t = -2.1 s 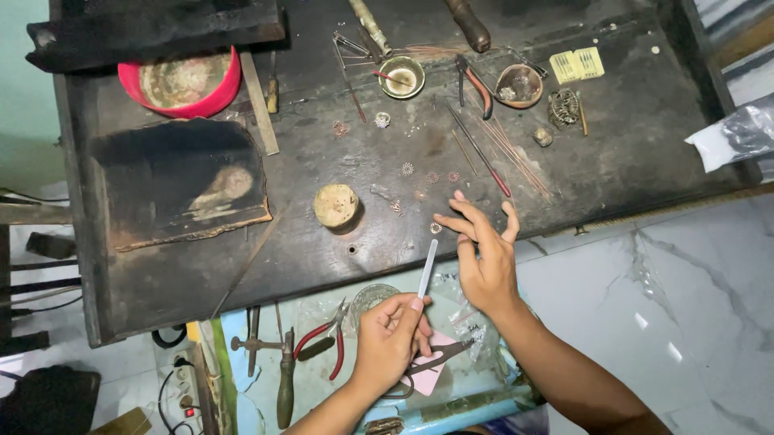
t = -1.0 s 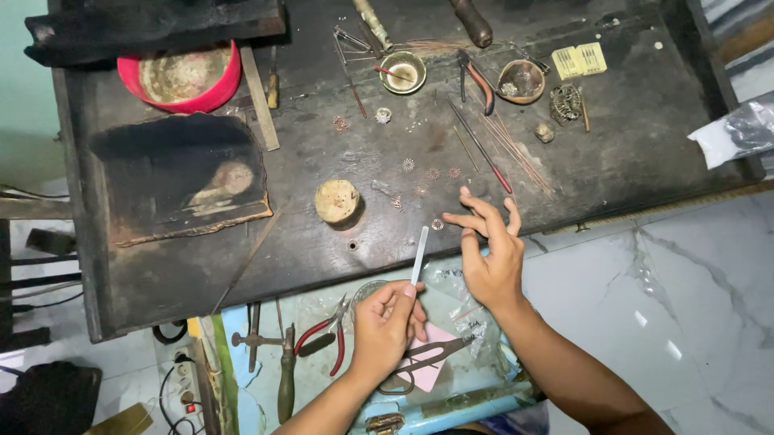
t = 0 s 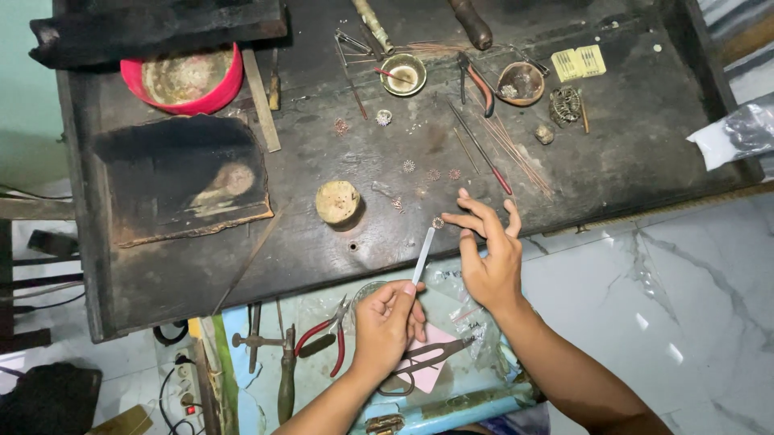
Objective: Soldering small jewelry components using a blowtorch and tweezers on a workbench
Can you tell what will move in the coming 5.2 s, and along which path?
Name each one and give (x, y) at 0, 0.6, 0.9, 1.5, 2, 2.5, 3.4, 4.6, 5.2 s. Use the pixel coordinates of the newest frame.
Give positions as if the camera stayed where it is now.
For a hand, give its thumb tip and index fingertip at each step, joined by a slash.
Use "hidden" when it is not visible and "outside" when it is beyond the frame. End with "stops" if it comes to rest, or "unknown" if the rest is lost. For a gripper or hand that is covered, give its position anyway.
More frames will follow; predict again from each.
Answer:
flat steel tweezers: (422, 259) (425, 254) (423, 264) (427, 256) (427, 259) (430, 252) (425, 257) (434, 252) (437, 252)
left hand: (410, 291)/(424, 289) (416, 287)/(429, 286) (412, 299)/(427, 297) (417, 293)/(430, 292) (419, 292)/(430, 290) (422, 286)/(435, 284) (415, 292)/(427, 289) (425, 286)/(438, 286) (429, 285)/(442, 286)

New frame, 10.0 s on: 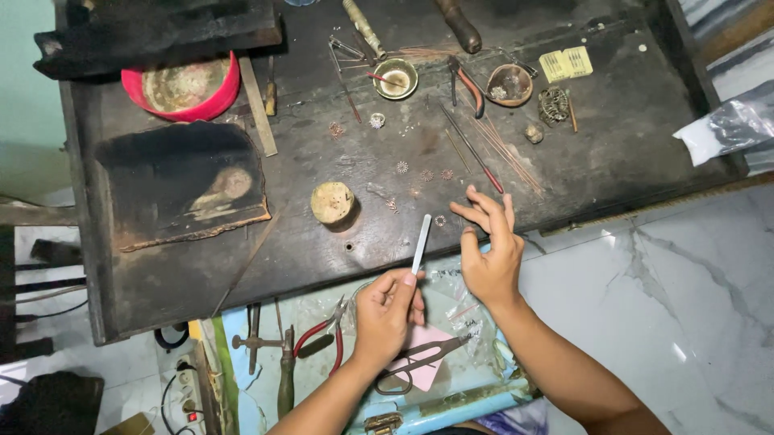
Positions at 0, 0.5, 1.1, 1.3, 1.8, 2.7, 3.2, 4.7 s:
flat steel tweezers: (420, 247) (418, 341) (428, 255) stops
left hand: (412, 282)/(424, 277) (395, 372)/(403, 375) (415, 289)/(429, 288) (420, 277)/(434, 274) stops
right hand: (469, 232)/(470, 197) (462, 240)/(456, 205) (461, 247)/(460, 211) (463, 246)/(462, 210) (467, 246)/(466, 209) stops

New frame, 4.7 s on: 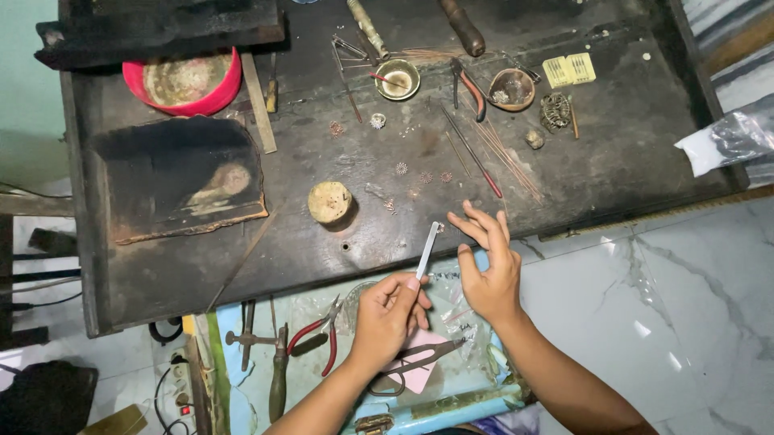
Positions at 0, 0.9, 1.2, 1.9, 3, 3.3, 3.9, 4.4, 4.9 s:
flat steel tweezers: (426, 253) (414, 371) stops
small ring-shaped jewelry component: (439, 227) (439, 227) (439, 227) (439, 227) (439, 227) (439, 227) (440, 244) (431, 243) (350, 238)
small green bowl with white paste: (397, 80) (397, 80) (393, 79) (354, 81) (299, 260) stops
thin red-handled applicator: (386, 80) (386, 80) (386, 80) (346, 81) (281, 265) (284, 266) (284, 266) (278, 268) (275, 268)
left hand: (414, 285)/(427, 283) (349, 113)/(342, 69) (395, 112)/(377, 56) (352, 115)/(344, 61) (290, 293)/(254, 253) (286, 290)/(262, 256) (279, 290)/(264, 260) (274, 291)/(264, 263) (259, 277)/(261, 266)
right hand: (464, 251)/(467, 214) (461, 248)/(463, 218) (453, 248)/(465, 209) (446, 249)/(457, 207) (431, 256)/(441, 212) (430, 258)/(435, 214) (437, 259)/(427, 217) (426, 260)/(419, 215) (326, 248)/(321, 226)

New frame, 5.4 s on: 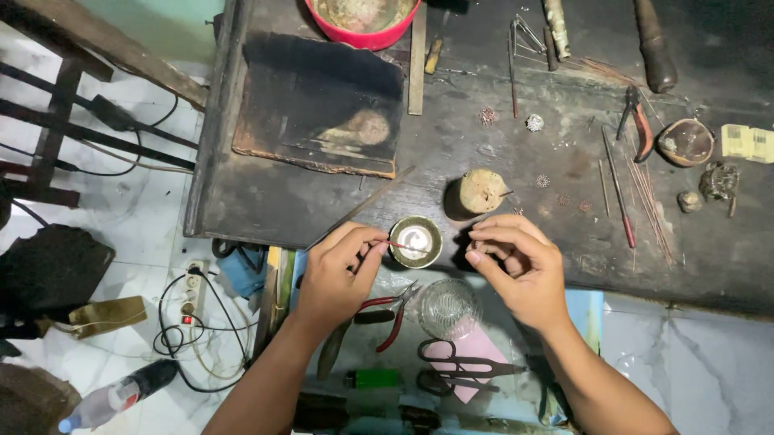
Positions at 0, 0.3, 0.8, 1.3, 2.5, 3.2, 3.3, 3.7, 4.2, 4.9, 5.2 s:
small ring-shaped jewelry component: (475, 245) (477, 242) (477, 243) (479, 243) (471, 259) stops
thin red-handled applicator: (398, 245) (391, 239) (393, 231) (397, 233) (434, 270) stops
left hand: (382, 244)/(389, 237) (376, 241)/(383, 241) (376, 234)/(380, 241) (383, 235)/(385, 243) (418, 278)/(417, 272) stops
right hand: (471, 248)/(474, 232) (473, 248)/(476, 232) (474, 247)/(477, 230) (473, 248)/(479, 232) (475, 275)/(479, 246) (475, 276)/(477, 249) (475, 276)/(477, 249) (474, 278)/(477, 250) stops

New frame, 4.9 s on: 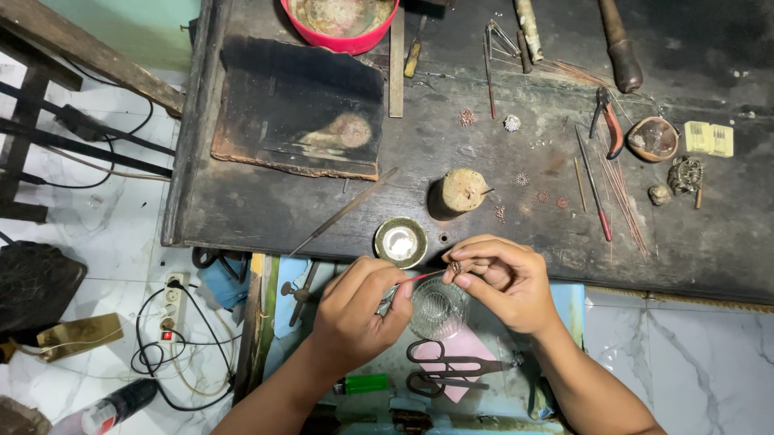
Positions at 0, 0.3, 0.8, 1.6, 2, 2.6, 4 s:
thin red-handled applicator: (420, 277) (420, 275) (420, 274) (419, 276) (420, 276) (386, 243) (419, 271)
left hand: (405, 287)/(405, 278) (405, 286)/(405, 277) (403, 285)/(403, 275) (404, 285)/(404, 276) (403, 286)/(405, 278) (371, 242)/(368, 251) (400, 280)/(400, 274)

